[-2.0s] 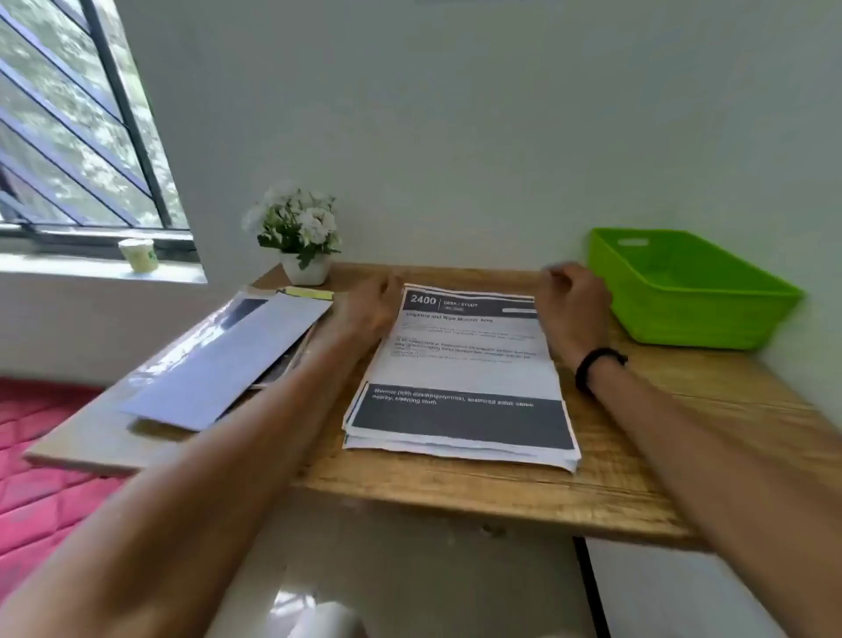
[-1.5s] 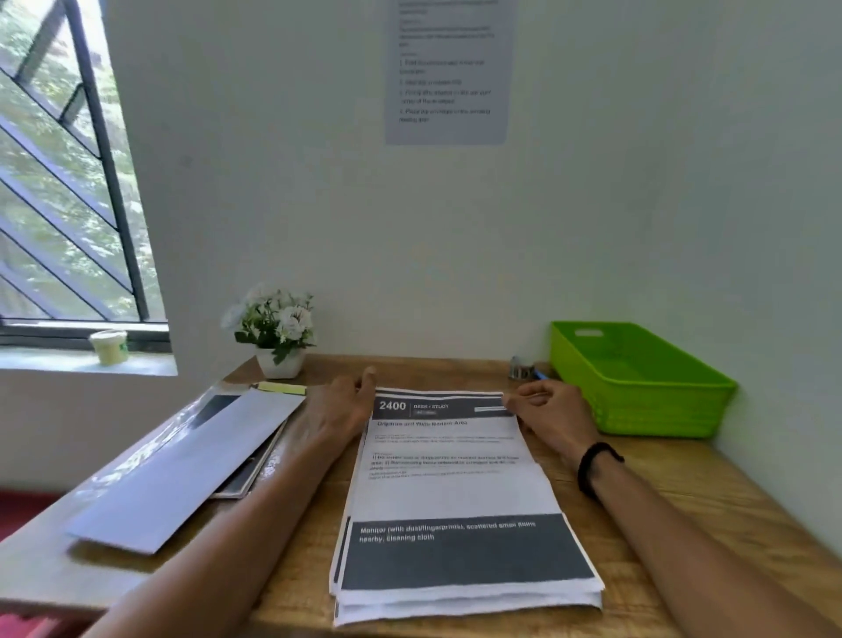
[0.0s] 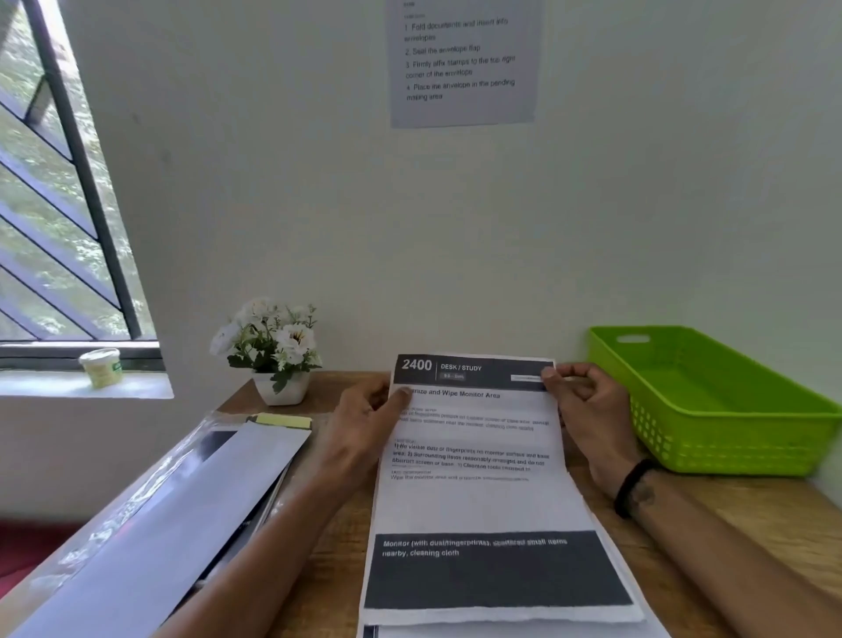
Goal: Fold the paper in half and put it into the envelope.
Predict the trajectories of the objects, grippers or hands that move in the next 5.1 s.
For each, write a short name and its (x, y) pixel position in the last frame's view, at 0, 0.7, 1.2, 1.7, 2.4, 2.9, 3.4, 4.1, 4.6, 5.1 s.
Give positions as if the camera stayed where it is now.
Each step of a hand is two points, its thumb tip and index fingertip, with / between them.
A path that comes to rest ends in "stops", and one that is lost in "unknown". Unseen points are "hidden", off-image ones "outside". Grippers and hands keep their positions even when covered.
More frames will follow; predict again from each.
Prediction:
printed paper sheet with dark bands: (484, 480) (502, 469) (494, 490) (479, 507) (482, 505) (489, 483) (502, 469) (488, 434) (490, 411) (476, 451)
left hand: (407, 389)/(413, 391) (400, 390)/(414, 384) (396, 387)/(412, 392) (445, 403)/(440, 399) (473, 416)/(467, 415) (432, 406)/(429, 408) (398, 373)/(404, 382) (414, 386)/(418, 389) (404, 391)/(419, 389) (428, 381)/(420, 366)
right hand: (547, 371)/(554, 375) (560, 399)/(562, 393) (564, 416)/(550, 400) (525, 416)/(538, 411) (502, 424)/(505, 426) (533, 410)/(535, 410) (570, 365)/(570, 374) (559, 389)/(556, 381) (560, 402)/(547, 380) (545, 405)/(549, 388)

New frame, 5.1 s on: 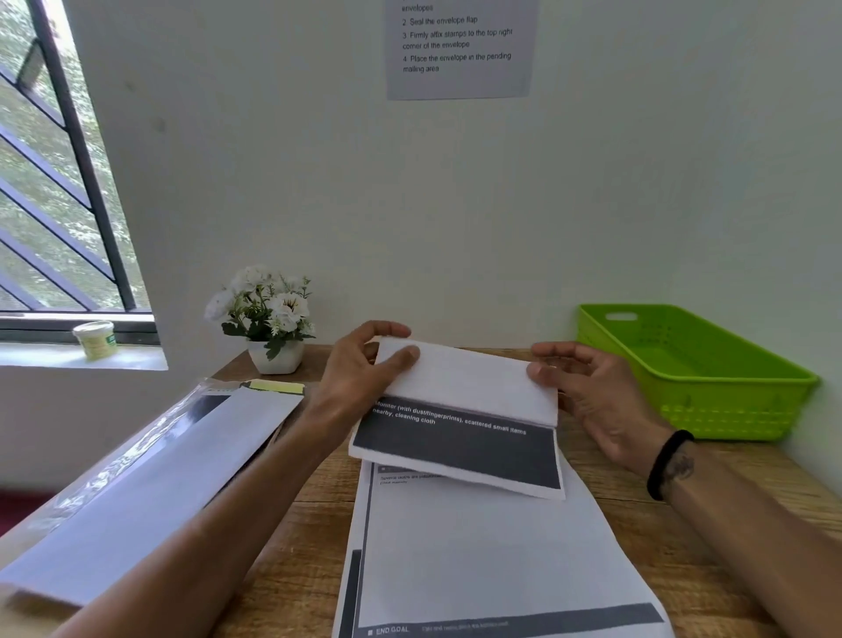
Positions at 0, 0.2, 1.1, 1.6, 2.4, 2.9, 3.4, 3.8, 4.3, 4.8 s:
printed paper sheet with dark bands: (463, 416) (470, 407) (476, 435) (471, 423) (473, 397) (470, 386) (469, 351) (472, 385) (474, 387) (470, 395)
left hand: (417, 346)/(410, 332) (429, 345)/(420, 323) (472, 397)/(473, 394) (439, 378)/(435, 377) (397, 346)/(396, 346) (412, 350)/(408, 348) (365, 320)/(401, 354) (420, 363)/(413, 336) (456, 368)/(457, 362) (453, 371)/(448, 372)
right hand: (531, 370)/(535, 356) (526, 364)/(530, 356) (482, 398)/(477, 390) (502, 374)/(509, 380) (546, 337)/(548, 345) (543, 344)/(545, 341) (550, 366)/(539, 359) (535, 363)/(535, 344) (496, 374)/(494, 370) (494, 381)/(493, 378)

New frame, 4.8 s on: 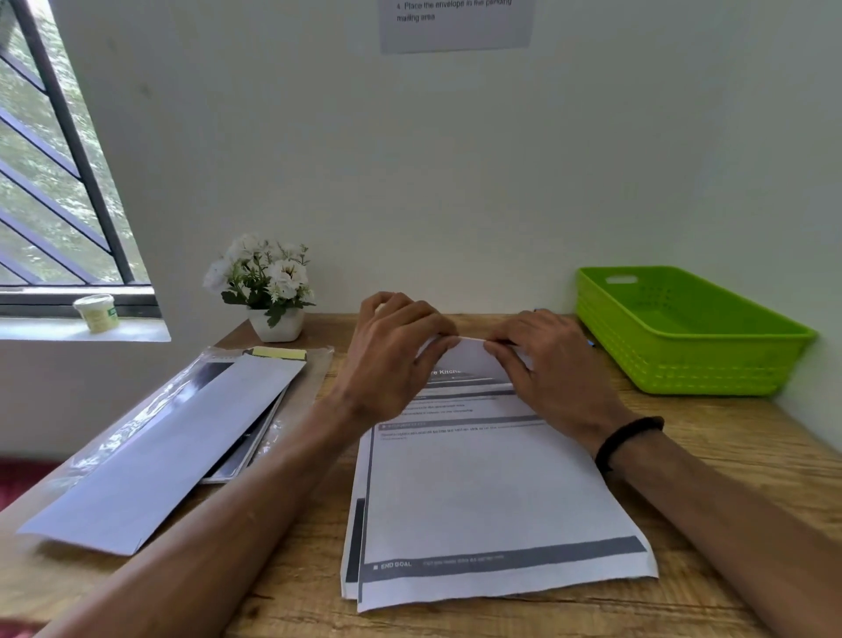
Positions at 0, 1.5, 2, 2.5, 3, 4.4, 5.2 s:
printed paper sheet with dark bands: (470, 357) (475, 320) (469, 349) (470, 352) (488, 317) (501, 345) (490, 340)
long white envelope: (174, 447) (174, 447) (174, 447) (156, 449) (251, 371) (314, 358) (354, 348)
left hand: (452, 333)/(448, 334) (406, 319)/(388, 294) (313, 373)/(249, 359) (296, 366)/(247, 343) (375, 337)/(349, 271) (406, 382)/(407, 281) (427, 383)/(423, 295)
right hand: (493, 342)/(492, 340) (523, 335)/(537, 320) (518, 354)/(525, 341) (515, 358)/(521, 338) (530, 335)/(531, 325) (549, 341)/(551, 330) (529, 335)/(529, 325)

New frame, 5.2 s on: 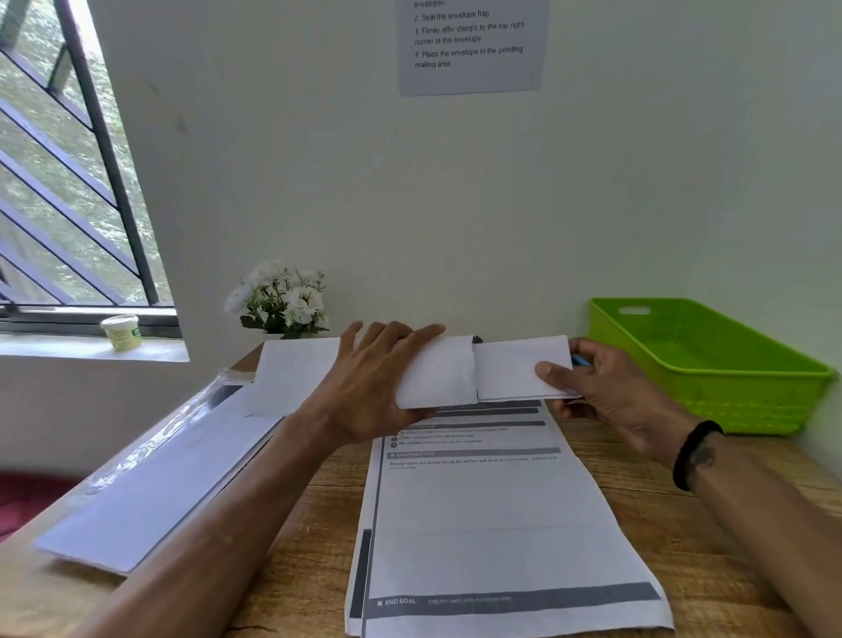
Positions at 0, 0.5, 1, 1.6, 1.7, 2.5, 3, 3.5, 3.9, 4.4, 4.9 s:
long white envelope: (366, 375) (364, 365) (382, 367) (395, 376) (395, 377) (503, 476) (517, 505) (546, 513) (526, 511) (545, 512) (459, 502)
left hand: (436, 412)/(434, 323) (439, 397)/(434, 316) (448, 396)/(444, 316) (460, 396)/(462, 322) (468, 397)/(465, 324) (458, 366)/(472, 373) (461, 387)/(466, 371) (488, 387)/(485, 394) (462, 375)/(469, 364) (486, 392)/(481, 403) (439, 368)/(443, 390)
right hand: (539, 365)/(539, 355) (533, 360)/(539, 357) (509, 346)/(486, 348) (477, 381)/(461, 374) (478, 387)/(465, 381) (514, 373)/(516, 347) (502, 387)/(499, 367) (491, 381)/(506, 377) (498, 383)/(504, 360) (514, 369)/(518, 365) (490, 383)/(503, 356)

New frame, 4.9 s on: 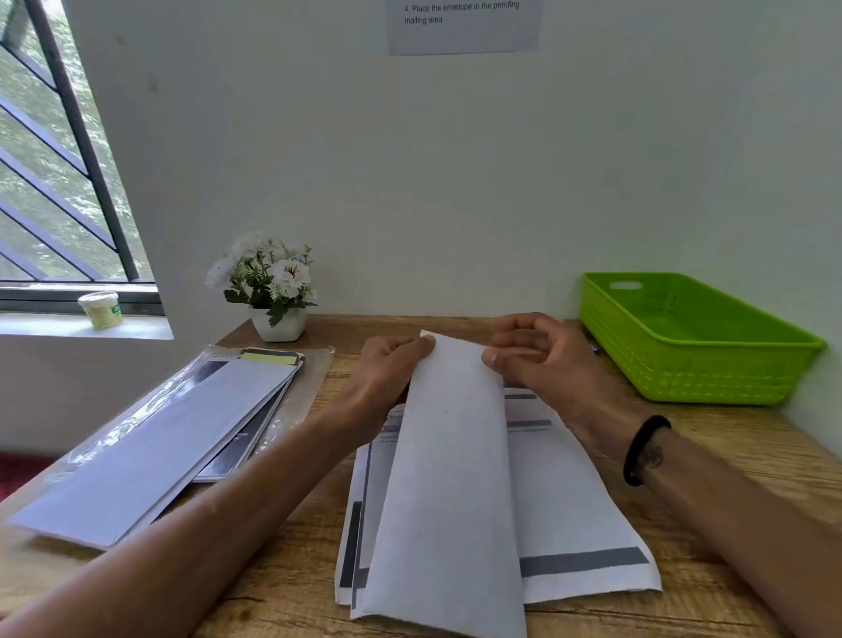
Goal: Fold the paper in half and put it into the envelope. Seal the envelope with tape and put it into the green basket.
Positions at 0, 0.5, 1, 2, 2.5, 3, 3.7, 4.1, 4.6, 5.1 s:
long white envelope: (450, 474) (464, 437) stops
small roll of stamp tape: (548, 322) (548, 322) (545, 328) (540, 322) (535, 322) (443, 305) (449, 337) (443, 334) (431, 331) (372, 341)
small teal stamp piece: hidden hidden hidden hidden hidden hidden hidden hidden (450, 332) (475, 333)
left hand: (430, 341)/(433, 363) (409, 330)/(419, 342) (463, 396)/(459, 370) (455, 378)/(456, 351) (457, 378)/(458, 352) (437, 314)/(442, 311) (454, 341)/(455, 336) (454, 346)/(454, 332) (441, 337)/(430, 342) (373, 345)/(371, 334)
right hand: (482, 355)/(495, 328) (493, 378)/(500, 361) (546, 357)/(545, 325) (534, 340)/(547, 333) (530, 337)/(532, 340) (450, 328)/(446, 322) (459, 334)/(450, 318) (456, 334)/(454, 326) (466, 324)/(467, 325) (485, 332)/(491, 324)

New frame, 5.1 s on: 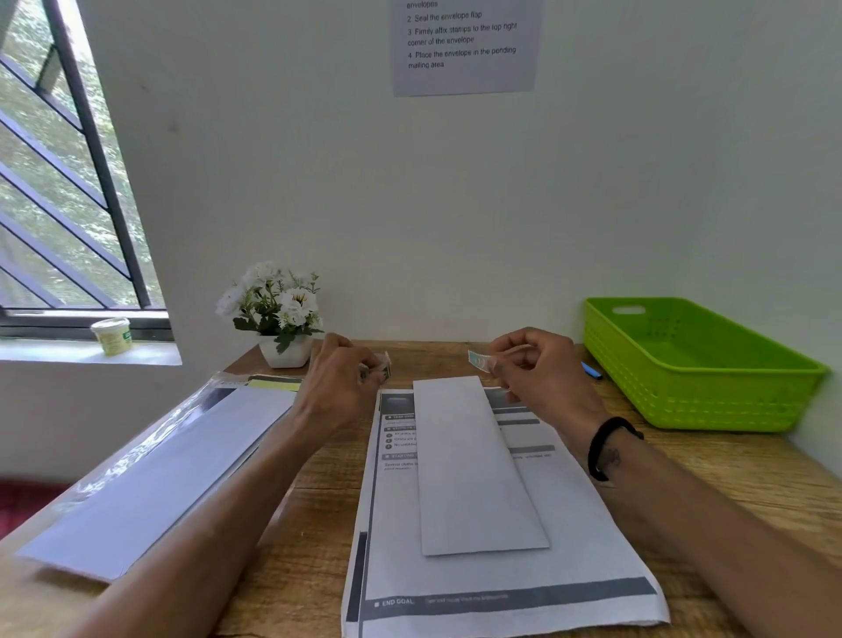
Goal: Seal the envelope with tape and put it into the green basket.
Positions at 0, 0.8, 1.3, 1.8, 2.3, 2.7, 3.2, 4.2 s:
long white envelope: (471, 463) (473, 461) (457, 387) (516, 502) (516, 502) (514, 495) (460, 441) (454, 489)
small roll of stamp tape: (378, 368) hidden hidden hidden (380, 391) stops
small teal stamp piece: (479, 360) (486, 382) (498, 354) (505, 364) (511, 368) (513, 371) (517, 366) (541, 371)
left hand: (378, 372)/(377, 361) (442, 367)/(428, 366) (411, 360)/(378, 316) (429, 336)/(404, 305) (495, 468)/(482, 391) (487, 434)/(467, 356) (336, 380)/(335, 350) (548, 490)/(525, 409)
right hand: (489, 360)/(495, 352) (491, 384)/(496, 381) (503, 363)/(505, 355) (521, 360)/(518, 364) (517, 373)/(519, 373) (520, 377)/(521, 376) (524, 374)/(520, 369) (545, 378)/(549, 377)

